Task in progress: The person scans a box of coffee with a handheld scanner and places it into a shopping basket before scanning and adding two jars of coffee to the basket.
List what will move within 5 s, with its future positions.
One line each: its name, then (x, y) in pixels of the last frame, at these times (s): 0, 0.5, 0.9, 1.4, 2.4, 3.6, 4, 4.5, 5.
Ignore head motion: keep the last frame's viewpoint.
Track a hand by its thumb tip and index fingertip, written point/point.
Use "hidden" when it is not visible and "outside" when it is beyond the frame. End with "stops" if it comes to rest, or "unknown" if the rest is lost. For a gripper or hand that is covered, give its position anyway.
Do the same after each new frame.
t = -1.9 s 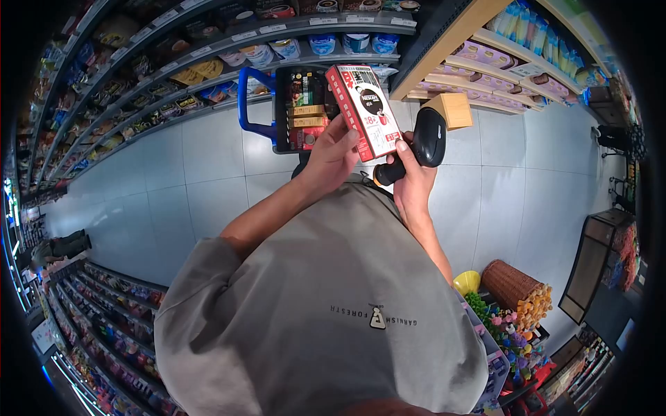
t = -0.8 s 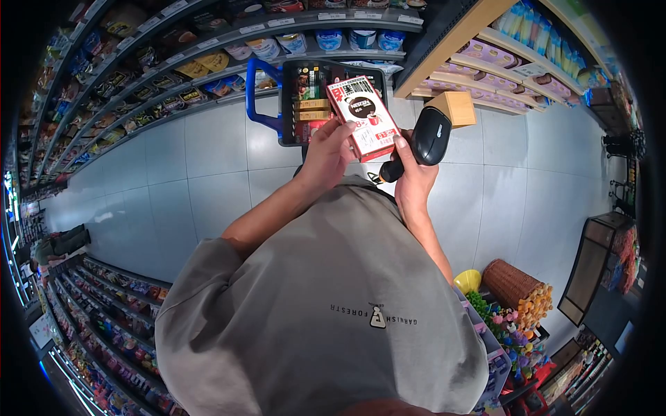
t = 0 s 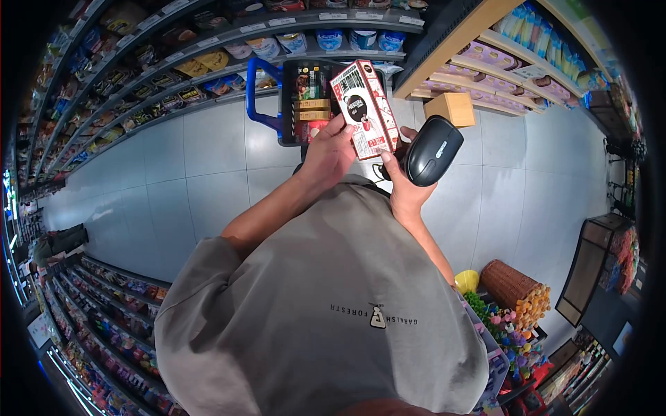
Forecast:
black handheld barcode scanner: (432, 152) (426, 144) (427, 139) (427, 139) (428, 143) (425, 130) (426, 131) (377, 164) (377, 164)
red and white Nescafe coffee box: (364, 109) (366, 124) (372, 129) (368, 111) (366, 104) (365, 98) (369, 95) (353, 87) (354, 92)
left hand: (351, 124)/(366, 110) (354, 145)/(349, 113) (359, 144)/(355, 118) (359, 136)/(351, 108) (360, 122)/(362, 99) (351, 106)/(381, 86) (359, 106)/(377, 93) (350, 103)/(352, 87) (351, 108)/(355, 93)
right hand: (383, 153)/(409, 133) (389, 154)/(402, 138) (391, 148)/(406, 126) (390, 145)/(403, 130) (383, 156)/(408, 131) (392, 139)/(402, 128) (391, 144)/(404, 133) (370, 188)/(379, 160) (370, 188)/(377, 160)

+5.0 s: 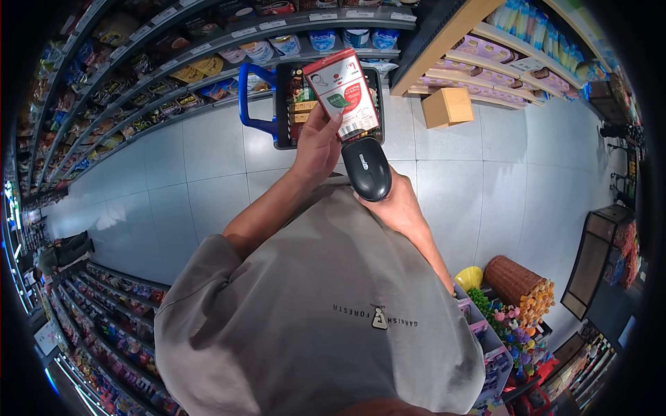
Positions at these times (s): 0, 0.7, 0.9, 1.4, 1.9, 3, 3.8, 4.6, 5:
black handheld barcode scanner: (366, 168) (422, 159) (424, 170) (406, 171) (384, 150) (356, 142) (384, 174) (390, 192) (393, 189)
red and white Nescafe coffee box: (340, 96) (376, 148) (381, 161) (365, 160) (347, 126) (340, 115) (335, 117) (334, 128) (339, 120)
left hand: (338, 112)/(342, 97) (367, 166)/(370, 141) (374, 177)/(379, 155) (356, 168)/(368, 146) (340, 139)/(348, 134) (340, 134)/(327, 122) (340, 128)/(332, 123) (337, 136)/(332, 133) (342, 123)/(337, 125)
right hand: (359, 193)/(367, 164) (393, 172)/(402, 169) (395, 180)/(405, 171) (385, 177)/(392, 170) (364, 154)/(374, 152) (344, 140)/(341, 140) (368, 170)/(372, 176) (376, 187)/(379, 192) (379, 186)/(382, 191)

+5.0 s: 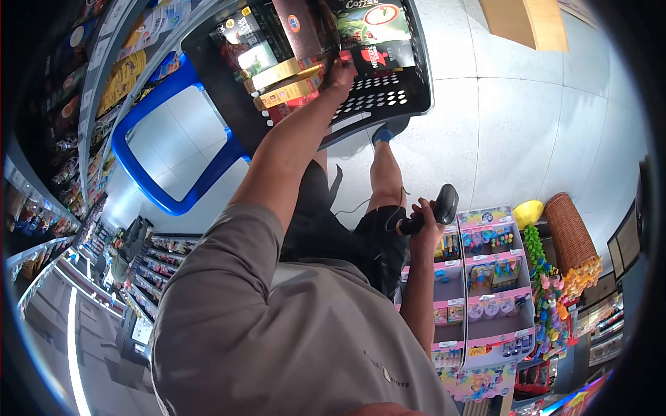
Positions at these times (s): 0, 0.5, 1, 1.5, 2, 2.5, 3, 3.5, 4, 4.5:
black handheld barcode scanner: (444, 205) (446, 210) (462, 224) (482, 236) (435, 271) (405, 256) (392, 256) (402, 263) outside outside
left hand: (351, 60)/(345, 62) (370, 80)/(354, 79) (346, 168)/(346, 154) (266, 257)/(266, 241) unknown
right hand: (424, 203)/(428, 200) (421, 208)/(430, 205) (433, 226)/(440, 219) (448, 238)/(456, 229) (401, 266)/(408, 259) (371, 247)/(381, 243) (358, 246)/(369, 243) (365, 254)/(373, 252) outside outside

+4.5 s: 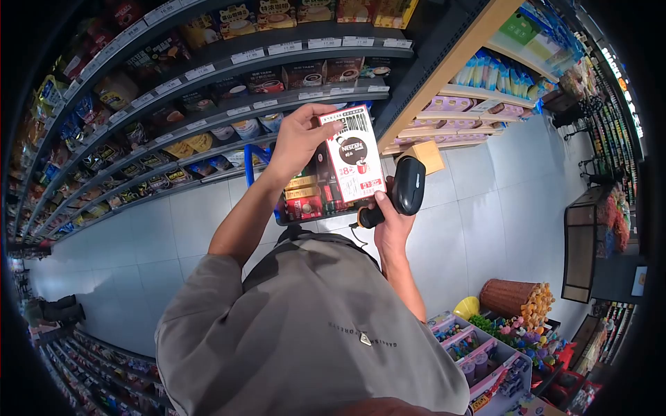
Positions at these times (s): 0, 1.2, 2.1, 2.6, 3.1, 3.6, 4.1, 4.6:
black handheld barcode scanner: (408, 186) (403, 198) (394, 191) (405, 192) (409, 202) (396, 207) (364, 218) (398, 206)
red and white Nescafe coffee box: (353, 153) (354, 153) (343, 163) (347, 167) (356, 164) (351, 166) (334, 163) (331, 161)
left hand: (338, 125)/(336, 112) (356, 181)/(340, 144) (345, 198)/(354, 157) (352, 192)/(357, 166) (354, 181)/(358, 162) (344, 175)/(346, 158) (339, 184)/(347, 166) (316, 154)/(338, 148)
right hand: (379, 194)/(391, 178) (363, 196)/(380, 189) (366, 195)/(376, 185) (372, 196)/(385, 183) (367, 202)/(390, 188) (356, 204)/(378, 190) (341, 211)/(354, 197) (360, 207)/(381, 191)

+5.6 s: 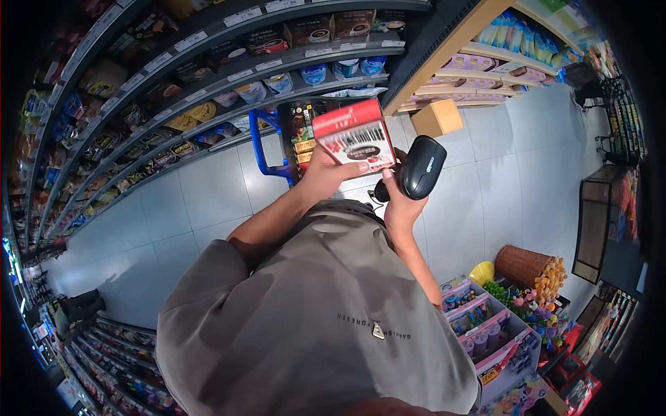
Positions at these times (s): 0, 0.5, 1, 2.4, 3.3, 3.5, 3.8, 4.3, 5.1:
black handheld barcode scanner: (420, 167) (422, 165) (427, 174) (416, 185) (417, 184) (415, 182) (412, 181) (361, 196) (391, 168)
red and white Nescafe coffee box: (355, 139) (372, 164) (361, 128) (372, 132) (348, 130) (346, 130) (345, 128) (325, 124) (318, 135)
left hand: (361, 167)/(364, 138) (379, 177)/(386, 150) (364, 147)/(369, 126) (360, 141)/(366, 116) (328, 135)/(360, 116) (324, 131)/(357, 117) (320, 128)/(355, 114) (322, 146)/(340, 103) (323, 155)/(327, 125)
right hand: (383, 170)/(402, 157) (388, 169)/(403, 158) (383, 176)/(410, 157) (375, 179)/(399, 163) (374, 180)/(403, 162) (374, 178)/(400, 161) (371, 179)/(395, 162) (347, 227)/(355, 203) (361, 173)/(378, 158)

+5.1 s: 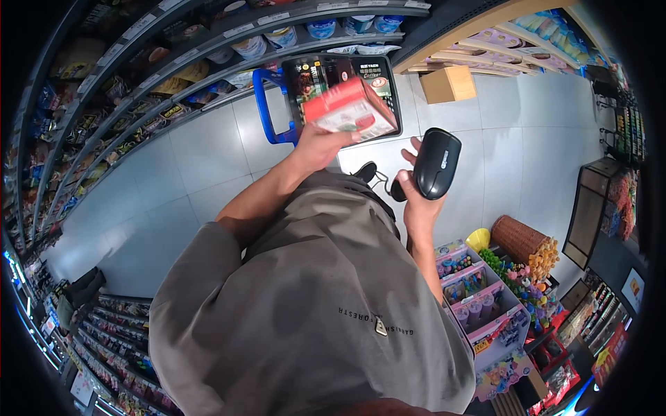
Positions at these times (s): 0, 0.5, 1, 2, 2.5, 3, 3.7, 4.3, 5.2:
black handheld barcode scanner: (435, 163) (407, 186) (399, 172) (438, 168) (440, 165) (437, 160) (438, 163) (434, 164) (432, 164)
red and white Nescafe coffee box: (350, 112) (359, 179) (374, 147) (365, 123) (354, 125) (352, 124) (345, 119) stops
left hand: (355, 137)/(359, 100) (362, 188)/(377, 165) (371, 138)/(379, 137) (370, 134)/(363, 129) (359, 130)/(353, 127) (359, 131)/(353, 130) (351, 123)/(344, 125) stops
right hand: (402, 165)/(419, 147) (376, 190)/(392, 178) (385, 175)/(394, 161) (425, 171)/(433, 171) (427, 170)/(435, 170) (426, 165)/(432, 165) (426, 169)/(432, 167) (423, 170)/(429, 168) (420, 170)/(424, 168)

